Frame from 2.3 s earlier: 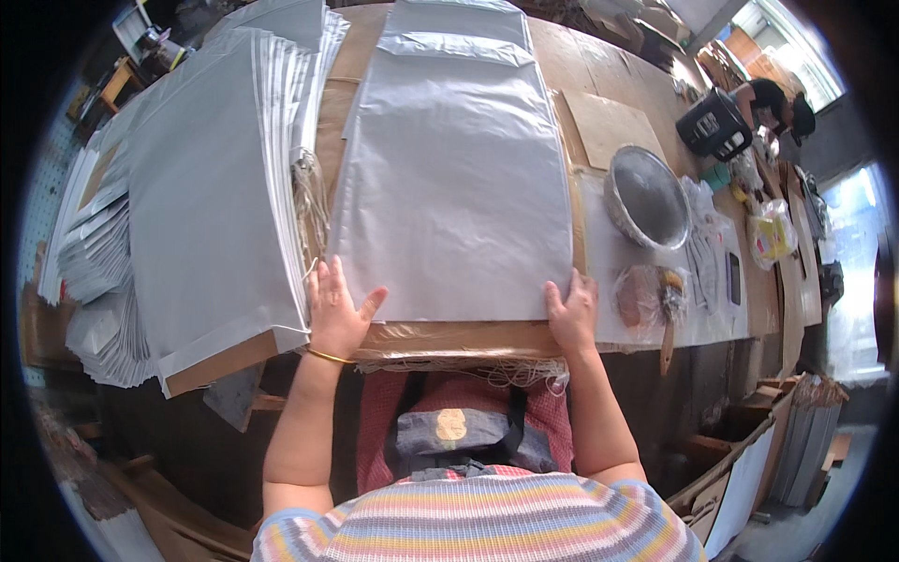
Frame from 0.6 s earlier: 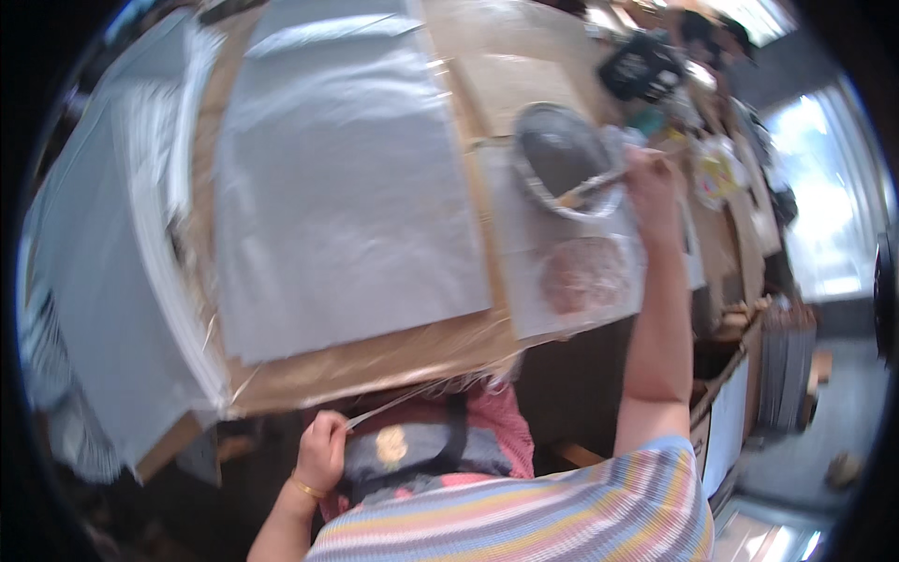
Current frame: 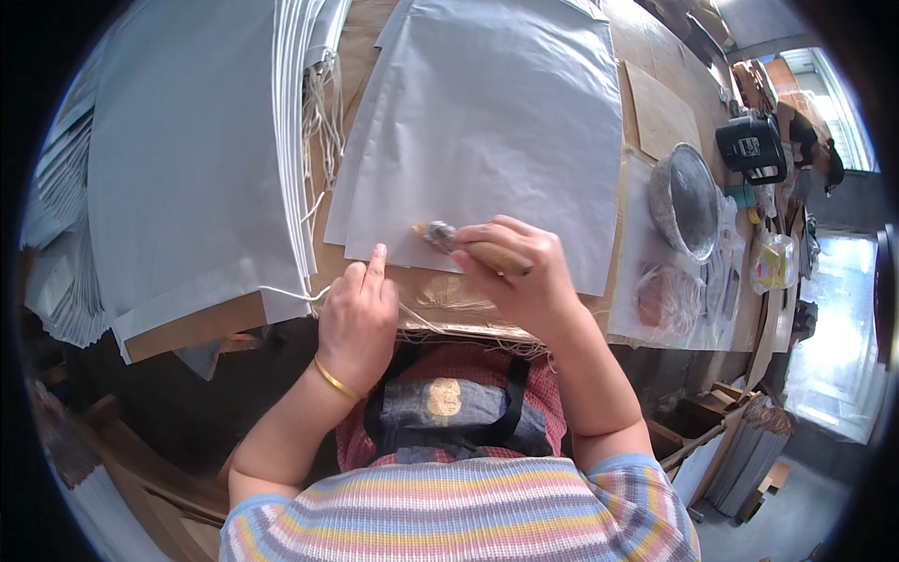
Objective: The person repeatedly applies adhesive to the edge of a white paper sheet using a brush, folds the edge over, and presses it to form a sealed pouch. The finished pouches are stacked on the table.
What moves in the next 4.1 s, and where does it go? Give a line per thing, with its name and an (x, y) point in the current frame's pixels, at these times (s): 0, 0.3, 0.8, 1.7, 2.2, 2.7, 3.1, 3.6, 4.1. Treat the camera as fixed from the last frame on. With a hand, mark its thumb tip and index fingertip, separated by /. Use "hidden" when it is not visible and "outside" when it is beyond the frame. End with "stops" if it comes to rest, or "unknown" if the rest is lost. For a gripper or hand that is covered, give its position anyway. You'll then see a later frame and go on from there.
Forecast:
wooden-handled glue brush: (471, 247) (464, 243) (596, 264) (681, 322) stops
white paper bag: (492, 126) (492, 126) (492, 126) (492, 126) (492, 126) (507, 132) (508, 121) (515, 126) (526, 91)
white string: (403, 308) (402, 303) (400, 303) (441, 395) (532, 260) (534, 259) (517, 257) (317, 292) (317, 292)
left hand: (380, 300)/(378, 296) (377, 288)/(378, 279) (370, 287)/(371, 283) (349, 398)/(350, 401) (369, 223)/(369, 221) (373, 243)/(391, 231) (385, 249)/(387, 230) (460, 286)/(456, 220) (392, 250)/(362, 191)
right hand: (466, 254)/(468, 248) (458, 246)/(466, 248) (601, 259)/(602, 259) (510, 392)/(507, 384) (590, 271)/(592, 266) (583, 280)/(595, 271) (574, 262)/(573, 261) (489, 275)/(517, 224) (602, 270)/(610, 246)

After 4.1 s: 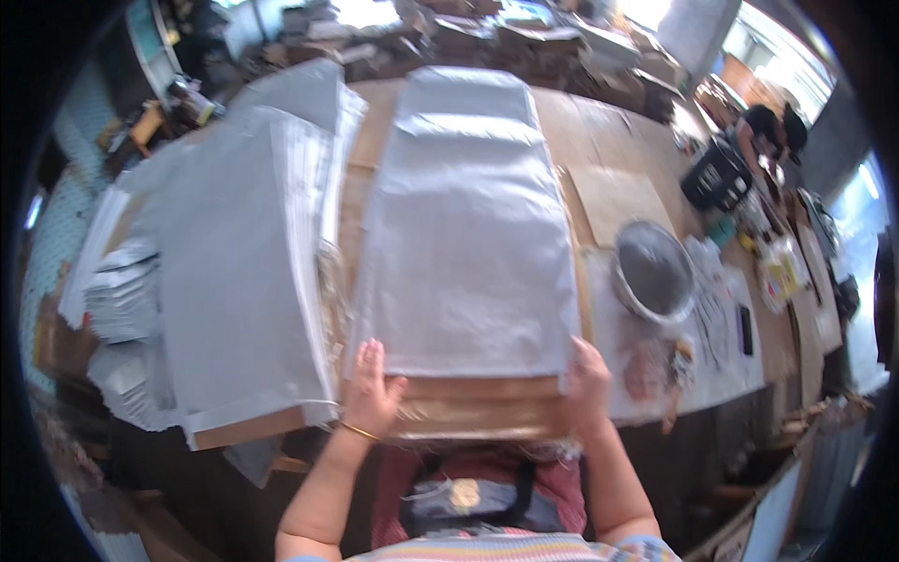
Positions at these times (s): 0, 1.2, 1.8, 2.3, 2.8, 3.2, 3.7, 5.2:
wooden-handled glue brush: (677, 382) (677, 382) (677, 382) (677, 382) (695, 389) (536, 408) (497, 390) (678, 382)
white paper bag: (468, 239) (185, 268) (226, 293) (256, 312) stops
white paper bag: hidden (445, 245) (455, 251) (472, 282) (470, 301) stops
white string: hidden hidden hidden hidden (432, 487) (438, 477) (426, 445) (482, 394)
left hand: (400, 383)/(369, 341) (177, 437)/(181, 434) (285, 400)/(274, 387) (420, 426)/(408, 372) (421, 480)/(433, 471) (408, 510)/(410, 502) (401, 437)/(397, 438) (383, 390)/(380, 387)
right hand: (577, 363)/(580, 340) (337, 370)/(334, 351) (508, 386)/(505, 368) (610, 402)/(600, 387) (693, 386)/(697, 375) (548, 397)/(544, 397) (491, 380)/(504, 394) (571, 392)/(571, 388)

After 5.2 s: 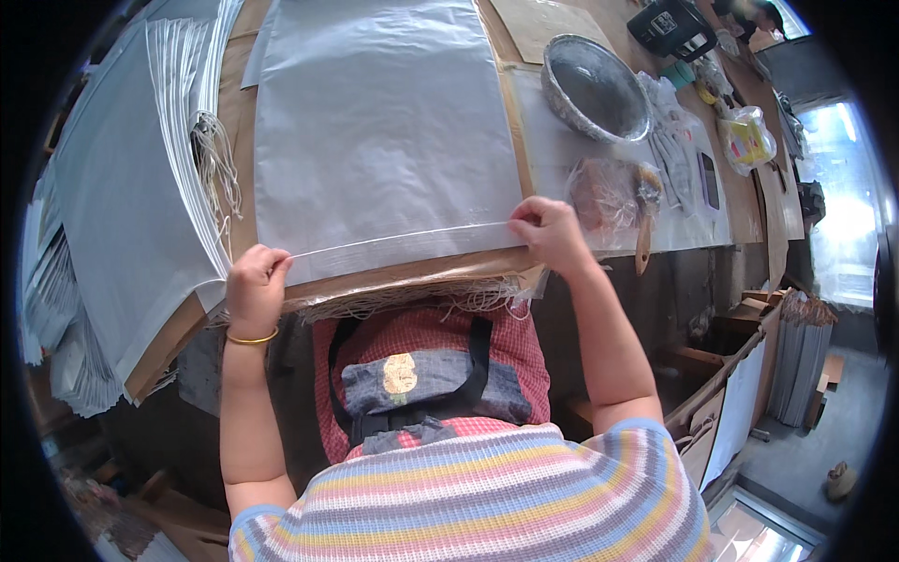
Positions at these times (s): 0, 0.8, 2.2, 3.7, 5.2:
white paper bag: (382, 124) (378, 125) (362, 130) (380, 125) (360, 99)
white string: (400, 236) (399, 245) (529, 240) stops
left hand: (286, 257)/(281, 254) (317, 293)/(315, 259) (298, 273)/(291, 267) (291, 242)/(280, 253) (256, 260)/(252, 263)
right hand: (512, 227)/(512, 222) (500, 232)/(493, 225) (664, 215)/(669, 199) (649, 238)/(642, 208) (511, 223)/(503, 206)

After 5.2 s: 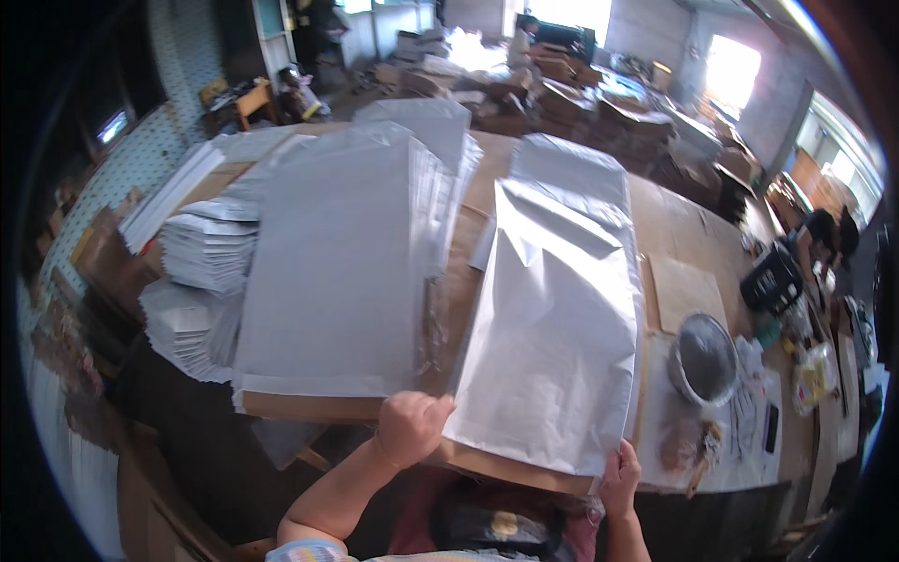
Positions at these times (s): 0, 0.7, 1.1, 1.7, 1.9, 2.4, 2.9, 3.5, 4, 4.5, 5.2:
wooden-handled glue brush: (705, 455) (705, 455) (702, 454) (712, 374) (725, 372) (651, 434) (523, 443) (609, 453) (710, 453) stops
white paper bag: (548, 330) (325, 272) stops
white paper bag: hidden (553, 308) (553, 308) (548, 339) (541, 361) stops
white string: hidden hidden hidden hidden hidden (508, 493) (470, 471) (495, 475) (515, 476) (528, 518) (571, 447)
left hand: (448, 410)/(444, 411) (228, 359)/(214, 354) (512, 426)/(522, 411) (500, 467)/(505, 453) (468, 507)/(474, 499) (467, 499)/(469, 495) (444, 470)/(442, 470) (434, 468)/(433, 470) (445, 462)/(439, 464) (426, 490)/(431, 488) (448, 421)/(448, 421)
right hand: (613, 451)/(610, 438) (533, 430)/(526, 415) (702, 476)/(699, 453) (709, 366)/(711, 376) (725, 359)/(729, 370) (659, 434)/(663, 431) (512, 445)/(514, 441) (607, 446)/(611, 449) (713, 463)/(717, 445) (584, 540)/(582, 530) (663, 458)/(664, 456)

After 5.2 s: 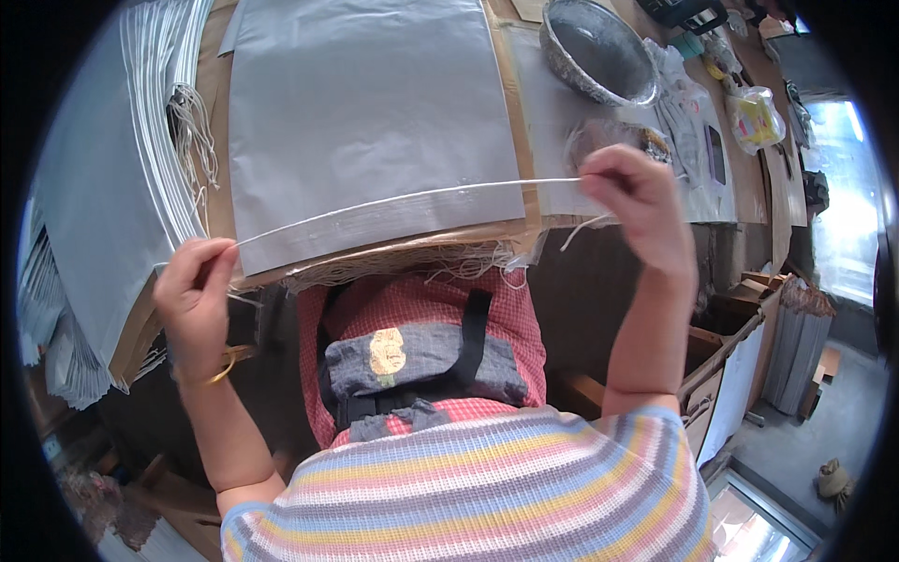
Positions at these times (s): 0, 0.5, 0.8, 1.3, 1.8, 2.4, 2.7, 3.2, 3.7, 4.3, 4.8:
wooden-handled glue brush: (657, 146) (657, 146) (657, 146) (657, 146) (657, 146) (657, 146) (657, 146) (657, 146) (657, 146) (657, 146) (658, 169)
white paper bag: (368, 112) (368, 112) (370, 108) (357, 98) (348, 95) (367, 78) (343, 71) (84, 177) (97, 171) stops
white paper bag: outside outside outside outside outside outside outside outside outside outside (370, 69)
white string: (407, 195) (387, 210) (390, 208) (367, 212) (204, 243) stops
left hand: (231, 248)/(230, 248) (265, 240)/(261, 240) (260, 243)/(257, 228) (287, 261)/(287, 235) (360, 250)/(350, 204) (280, 260)/(230, 229) (255, 252)/(253, 247) (101, 359)/(111, 362) (134, 328)/(112, 315) (251, 281)/(222, 247) (312, 272)/(271, 189)
right hand: (585, 179)/(585, 177) (517, 195)/(523, 191) (509, 209)/(523, 199) (488, 201)/(488, 194) (399, 224)/(388, 173) (561, 187)/(558, 161) (525, 198)/(517, 189) (211, 201)/(200, 184) (396, 32)/(386, 7) (433, 74)/(424, 71) (668, 204)/(665, 172)

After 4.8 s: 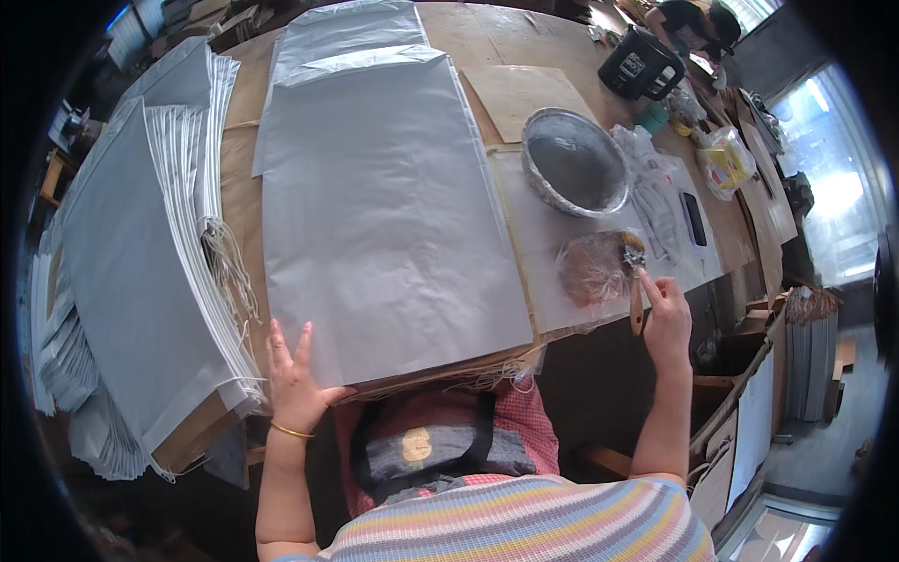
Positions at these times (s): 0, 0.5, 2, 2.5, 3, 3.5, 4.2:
wooden-handled glue brush: (635, 277) (628, 184) (397, 344) (497, 310) (627, 262) (630, 285) (630, 285)
white paper bag: (382, 211) (395, 227) (395, 227) (395, 227) (395, 227) (395, 227) (401, 231)
white string: hidden hidden (376, 396) (388, 391) (382, 392) (405, 451) (430, 330)
left hand: (349, 393)/(307, 324) (394, 432)/(392, 411) (347, 405)/(343, 405) (342, 408)/(340, 406) (338, 405)/(335, 404) (339, 466)/(339, 467) (323, 357)/(314, 340)
right hand: (649, 300)/(643, 273) (628, 181)/(629, 187) (383, 351)/(387, 352) (488, 304)/(497, 311) (638, 266)/(633, 257) (480, 434)/(468, 430) (526, 319)/(540, 314)

